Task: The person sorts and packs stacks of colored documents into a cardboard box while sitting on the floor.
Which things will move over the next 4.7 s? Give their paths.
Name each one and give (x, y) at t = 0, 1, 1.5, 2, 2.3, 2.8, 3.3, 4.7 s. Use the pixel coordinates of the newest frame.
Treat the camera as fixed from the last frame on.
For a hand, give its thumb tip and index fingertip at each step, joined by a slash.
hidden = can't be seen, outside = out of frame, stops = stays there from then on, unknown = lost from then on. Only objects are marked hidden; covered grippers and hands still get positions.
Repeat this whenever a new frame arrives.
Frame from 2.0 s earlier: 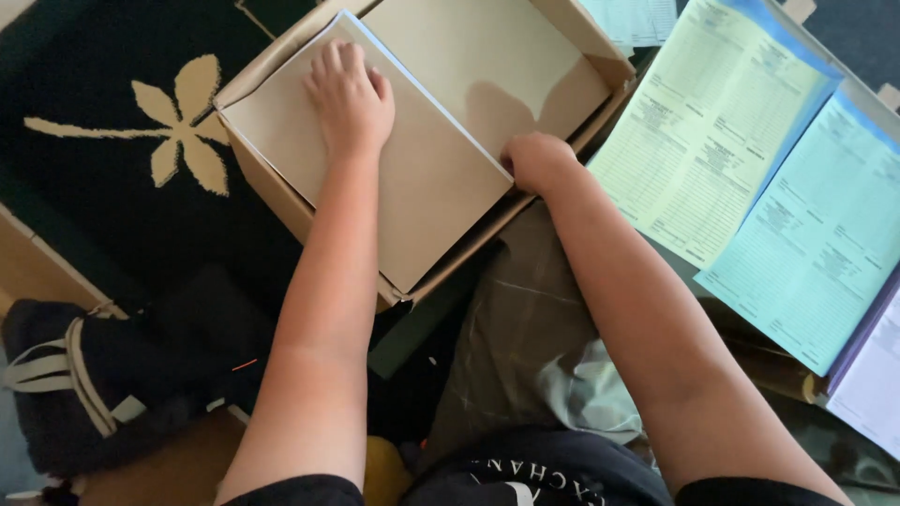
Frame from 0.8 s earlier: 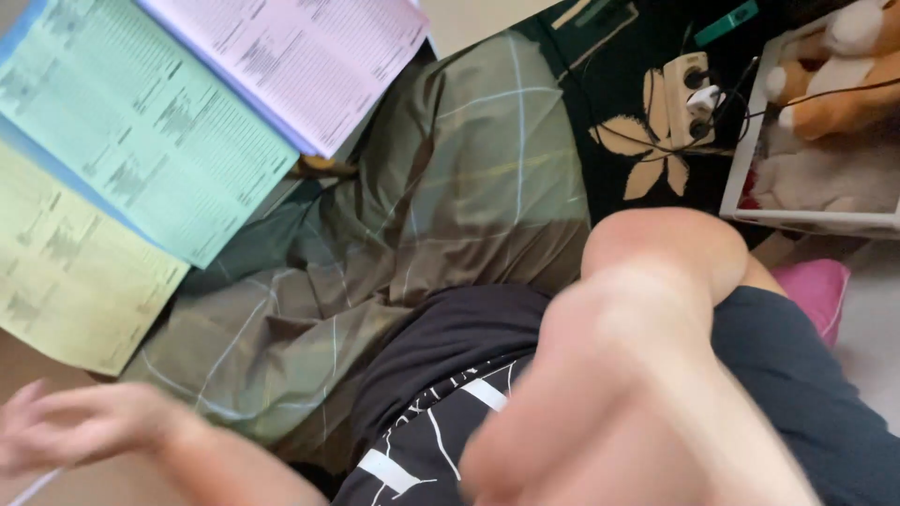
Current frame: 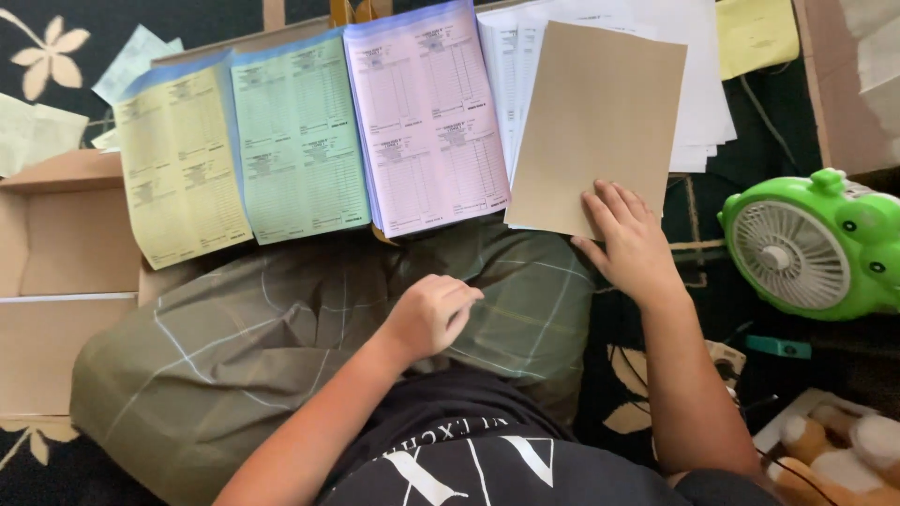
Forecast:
brown cover sheet with collated forms: (598, 129) (598, 139) (578, 143) (575, 146) (572, 147) (544, 105) (390, 126) (244, 148)
left hand: (468, 302)/(481, 296) (540, 233)/(533, 217) (520, 223)/(522, 231) (519, 230)/(518, 235) (523, 227)/(516, 231) (430, 219)/(414, 191) (403, 241)/(395, 232) (259, 243)/(255, 254)
right hand: (579, 241)/(586, 196) (672, 211)/(651, 212) (581, 222)/(570, 194) (559, 235)/(557, 203) (560, 234)/(558, 205) (619, 197)/(608, 174) (432, 200)/(414, 188) (300, 228)/(273, 204)

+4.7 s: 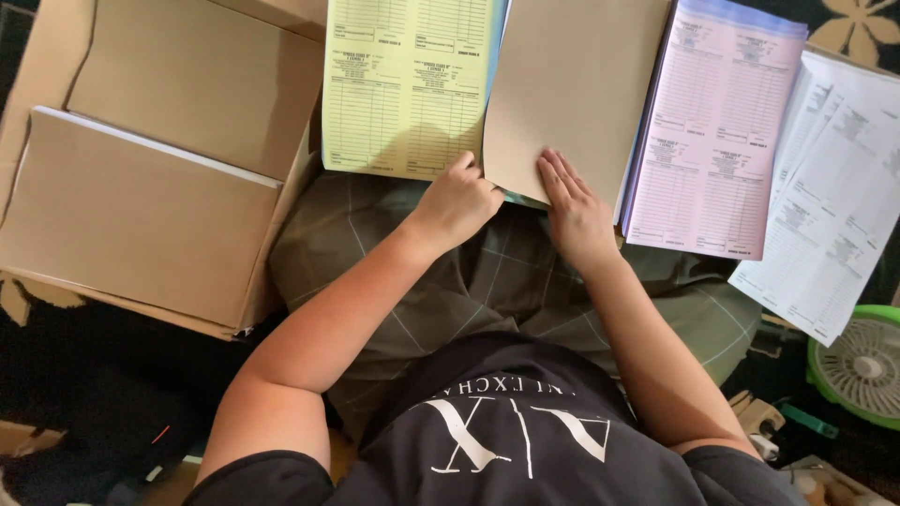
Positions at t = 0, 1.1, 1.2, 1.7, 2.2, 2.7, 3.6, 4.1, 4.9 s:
brown cover sheet with collated forms: (574, 96) (574, 101) (574, 101) (583, 79) (416, 43) (411, 59) (412, 66) (412, 69) (416, 58)
left hand: (487, 194)/(482, 205) (497, 204)/(486, 193) (499, 202)/(484, 192) (456, 157)/(451, 149) (368, 187)/(360, 150) (369, 172)/(364, 162) (355, 162)/(349, 172) (346, 161)/(339, 174) (337, 146)/(289, 125)
right hand: (555, 201)/(541, 163) (542, 214)/(540, 163) (541, 215)/(541, 163) (566, 179)/(547, 156) (430, 133)/(403, 95) (405, 146)/(394, 126) (407, 154)/(395, 121) (394, 180)/(391, 124) (403, 148)/(394, 120)

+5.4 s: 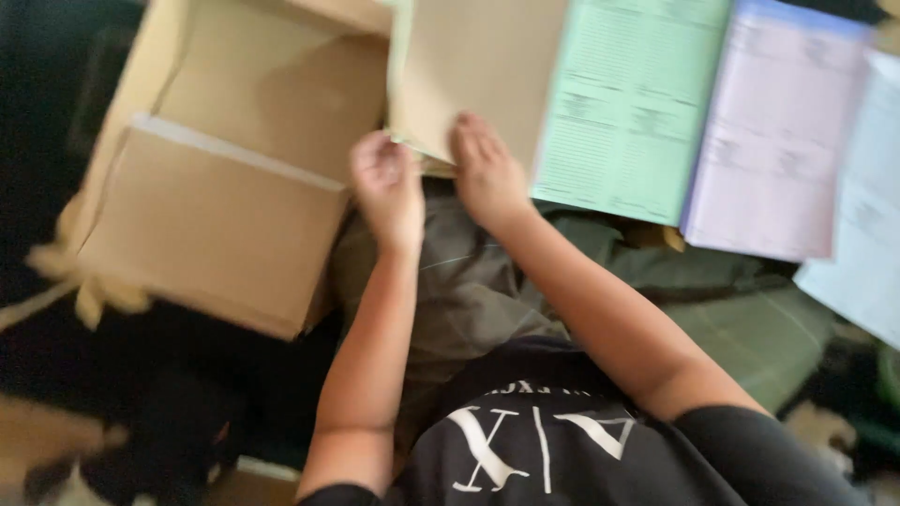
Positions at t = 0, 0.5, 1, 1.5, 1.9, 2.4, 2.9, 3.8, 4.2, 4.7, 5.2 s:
brown cover sheet with collated forms: (478, 76) (697, 141) outside outside outside (851, 162) (817, 161) (811, 164) (820, 135) (671, 93) (655, 110)
left hand: (405, 146)/(383, 134) (828, 350)/(804, 355) (825, 312)/(851, 295) (850, 300)/(848, 299) (867, 287)/(874, 282) (717, 259)/(721, 239) (710, 246)/(706, 253) (709, 244)/(701, 247) (747, 231)/(749, 230) (574, 211)/(581, 195) (568, 214)/(563, 202)
right hand: (453, 162)/(458, 127) (789, 257)/(885, 203) outside outside outside (822, 227)/(800, 212) (760, 256)/(767, 220) (751, 259)/(763, 221) (786, 240)/(784, 213) (636, 173)/(626, 157) (622, 202)/(611, 171)

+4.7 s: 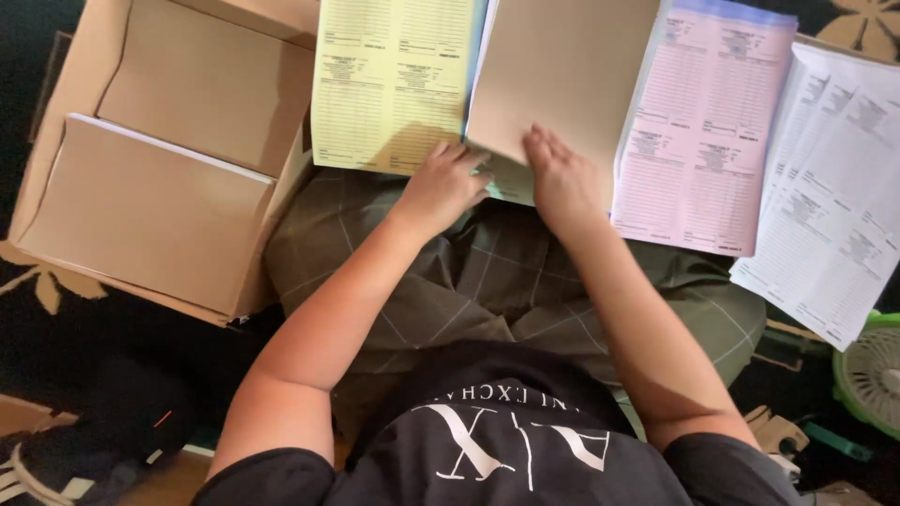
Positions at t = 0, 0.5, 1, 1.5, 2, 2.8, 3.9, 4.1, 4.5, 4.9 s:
brown cover sheet with collated forms: (560, 76) (552, 93) (553, 92) (554, 93) (557, 65) (391, 73) (879, 246) (876, 249) outside (739, 141)
left hand: (484, 195)/(488, 179) (477, 198)/(469, 186) (477, 186)/(470, 192) (482, 197)/(471, 190) (466, 169)/(471, 160) (323, 140)/(321, 158) (761, 267)/(738, 271) (770, 275)/(761, 278) (675, 241)/(689, 220) (629, 250)/(635, 223)
right hand: (535, 155)/(526, 140) (531, 185)/(518, 156) (520, 208)/(511, 156) (516, 205)/(512, 157) (553, 174)/(526, 149) (374, 168)/(368, 124) (819, 312)/(821, 279) (795, 306)/(819, 279) outside/(889, 295) (728, 213)/(709, 198)

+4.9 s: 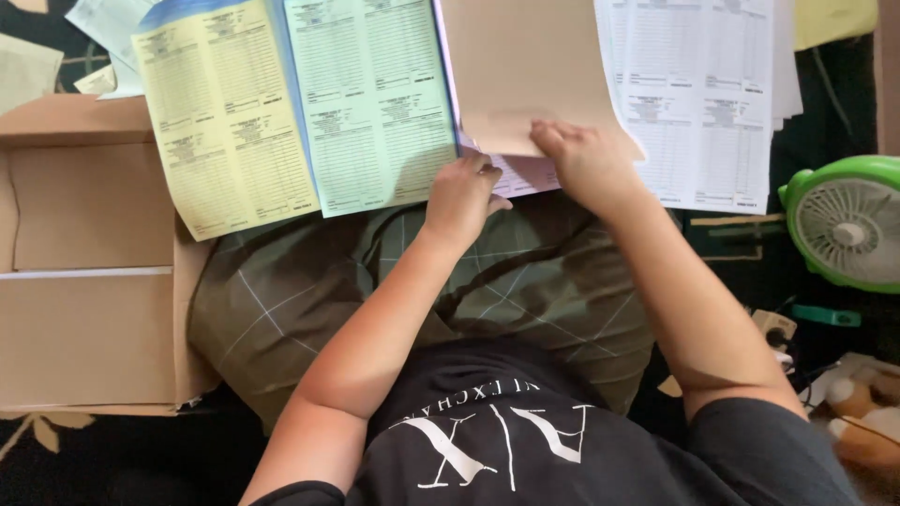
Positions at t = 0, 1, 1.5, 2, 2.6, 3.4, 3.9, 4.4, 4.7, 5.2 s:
brown cover sheet with collated forms: (532, 73) (347, 66) (349, 104) (345, 103) (174, 112) (216, 133) (209, 142) (450, 73) (853, 97) (722, 120)
left hand: (505, 207)/(497, 181) (359, 219)/(344, 190) (343, 209)/(331, 205) (326, 201)/(327, 202) (226, 236)/(205, 228) (190, 225)/(193, 244) (177, 219)/(180, 225) (404, 207)/(408, 195) (631, 199)/(636, 190) (650, 195)/(644, 195)
right hand: (555, 141)/(534, 134) (428, 118)/(377, 90) (396, 198)/(363, 171) (384, 195)/(356, 171) (248, 152)/(216, 149) (267, 228)/(239, 190) (241, 224)/(223, 195) (619, 71)/(638, 62) (885, 119)/(865, 115) (706, 188)/(691, 162)

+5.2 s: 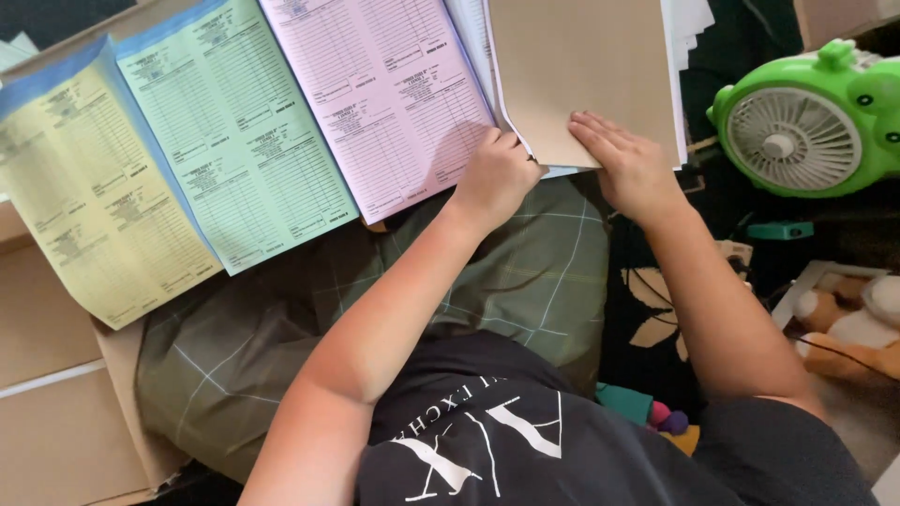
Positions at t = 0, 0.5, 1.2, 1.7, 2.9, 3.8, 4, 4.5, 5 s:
brown cover sheet with collated forms: (584, 76) (531, 44) (381, 101) (381, 99) (204, 143) (206, 172) (215, 168) (210, 170) (203, 169)
left hand: (541, 169)/(533, 172) (408, 196)/(393, 177) (395, 217)/(383, 195) (404, 217)/(384, 199) (246, 280)/(223, 264) (262, 278)/(233, 261) (285, 263)/(260, 243) (248, 271)/(248, 270) (281, 288)/(274, 286)
right hand: (589, 151)/(566, 128) (585, 86)/(553, 74) (425, 183)/(405, 167) (424, 206)/(409, 172) (282, 216)/(255, 208) (282, 233)/(260, 225) (276, 225)/(264, 216) (285, 237)/(255, 228) (278, 237)/(252, 225)

